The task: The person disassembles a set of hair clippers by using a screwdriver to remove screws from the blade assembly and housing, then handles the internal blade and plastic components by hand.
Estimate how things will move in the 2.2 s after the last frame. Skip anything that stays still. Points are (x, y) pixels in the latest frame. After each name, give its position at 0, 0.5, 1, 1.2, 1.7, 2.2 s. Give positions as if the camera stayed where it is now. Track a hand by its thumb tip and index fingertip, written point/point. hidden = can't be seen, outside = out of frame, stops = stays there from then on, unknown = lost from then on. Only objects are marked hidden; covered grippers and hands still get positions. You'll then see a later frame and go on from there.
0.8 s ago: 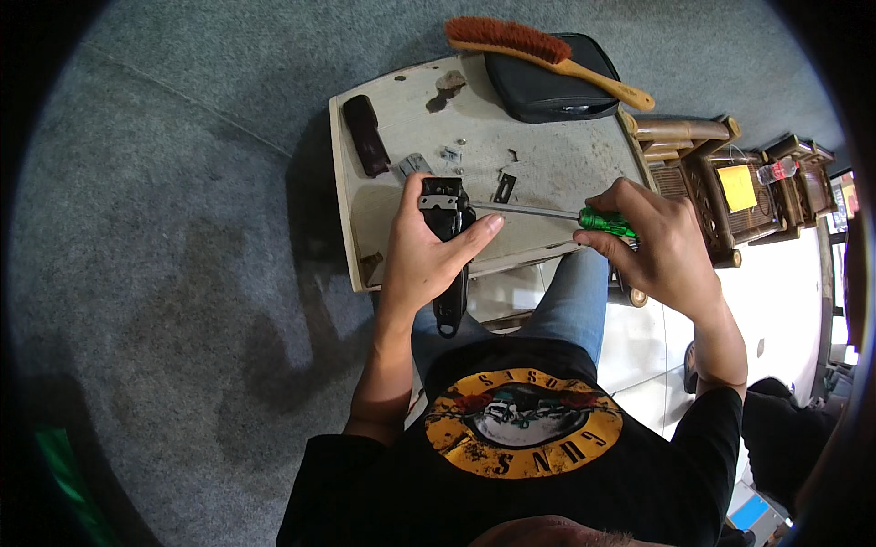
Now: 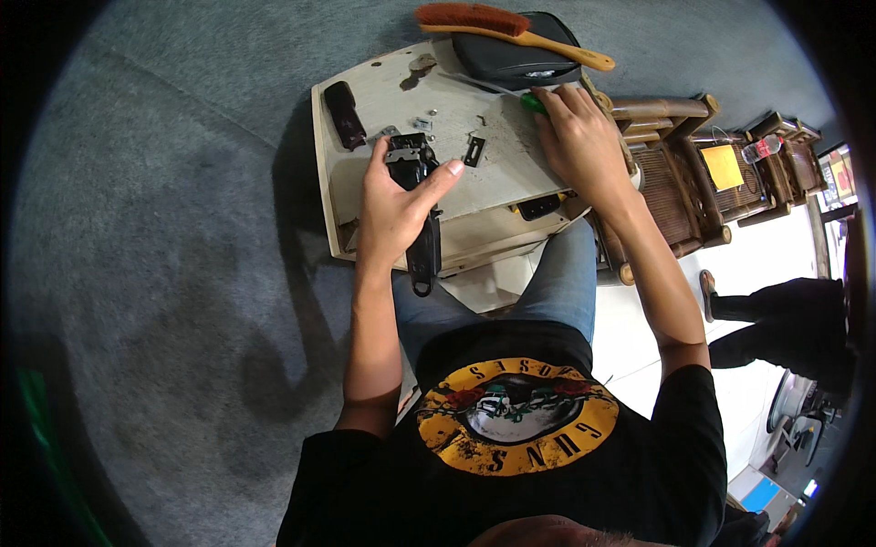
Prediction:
black hair clipper body: (418, 205) (417, 202) (414, 208) (412, 209) (413, 205) (370, 160)
left hand: (457, 164)/(426, 142) (459, 157)/(434, 134) (451, 167)/(426, 146) (448, 174)/(418, 163) (448, 177)/(420, 164) (394, 96)/(382, 96)
right hand: (546, 118)/(540, 92) (546, 108)/(548, 89) (584, 276)/(577, 261) (571, 288)/(561, 282) (501, 260)/(502, 267) (498, 280)/(492, 277)

